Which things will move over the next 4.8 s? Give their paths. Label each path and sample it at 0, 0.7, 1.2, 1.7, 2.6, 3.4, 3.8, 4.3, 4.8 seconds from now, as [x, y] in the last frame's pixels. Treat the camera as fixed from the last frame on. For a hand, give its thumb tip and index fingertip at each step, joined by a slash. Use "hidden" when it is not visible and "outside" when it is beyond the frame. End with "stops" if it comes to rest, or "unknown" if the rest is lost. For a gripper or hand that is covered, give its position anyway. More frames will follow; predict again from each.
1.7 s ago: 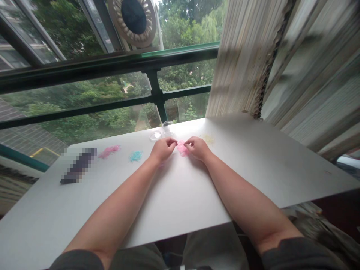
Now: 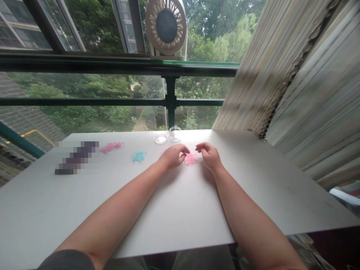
small pink rubber band: hidden [192, 152] [190, 153] [189, 154] [178, 155] hidden hidden hidden hidden
left hand: [184, 155]/[190, 154] [190, 154]/[192, 151] [191, 157]/[190, 151] [188, 157]/[188, 151] [178, 156]/[178, 156] [188, 154]/[189, 153] [189, 152]/[190, 151] [186, 154]/[190, 152] [185, 153]/[185, 150]
right hand: [202, 150]/[196, 148] [193, 154]/[190, 150] [193, 156]/[189, 155] [194, 156]/[189, 157] [193, 157]/[189, 155] [196, 154]/[190, 153] [199, 153]/[193, 151] [197, 154]/[189, 154] [192, 158]/[187, 160]

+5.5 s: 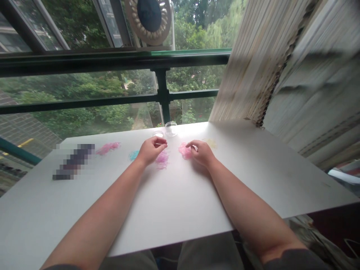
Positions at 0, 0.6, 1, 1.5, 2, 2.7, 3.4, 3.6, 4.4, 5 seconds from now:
small teal rubber band: hidden hidden hidden hidden [187, 148] [187, 144] [147, 146] [131, 150] [136, 152] [136, 153]
left hand: [168, 146]/[166, 143] [183, 156]/[186, 151] [187, 158]/[190, 154] [186, 154]/[189, 151] [185, 152]/[187, 146] [186, 147]/[187, 143] [146, 148]/[146, 145] [132, 151]/[131, 149] [135, 154]/[136, 151] [135, 154]/[135, 151]
right hand: [192, 149]/[186, 148] [196, 148]/[188, 148] [196, 147]/[189, 146] [196, 146]/[189, 144] [191, 150]/[187, 147] [191, 146]/[188, 146] [195, 144]/[191, 145] [194, 147]/[190, 147] [197, 149]/[195, 149] [197, 151]/[195, 151]

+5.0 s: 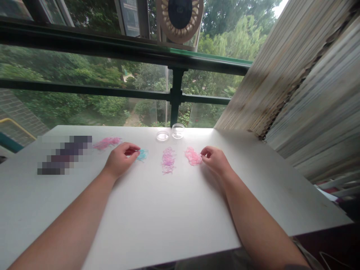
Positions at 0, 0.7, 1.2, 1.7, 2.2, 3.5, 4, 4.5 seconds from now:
left hand: [140, 153]/[139, 150] [140, 153]/[139, 150] [141, 154]/[139, 151] [160, 163]/[161, 159] [190, 168]/[192, 165] [193, 147]/[194, 147] [190, 146]/[191, 147] [185, 147]/[189, 148]
right hand: [204, 157]/[201, 157] [202, 152]/[198, 151] [202, 154]/[199, 154] [191, 162]/[191, 162] [191, 164]/[194, 165] [207, 144]/[203, 149] [206, 145]/[202, 149] [205, 145]/[200, 148]

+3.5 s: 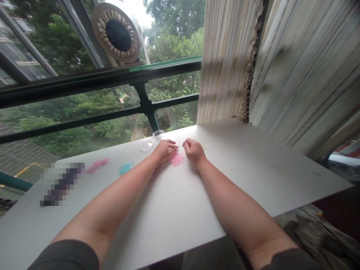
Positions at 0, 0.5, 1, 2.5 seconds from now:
left hand: [177, 149]/[179, 149] [174, 149]/[176, 149] [169, 151]/[175, 151] [93, 182]/[92, 178]
right hand: [185, 144]/[184, 149] [185, 144]/[183, 149] [185, 145]/[182, 149] [156, 187]/[158, 191]

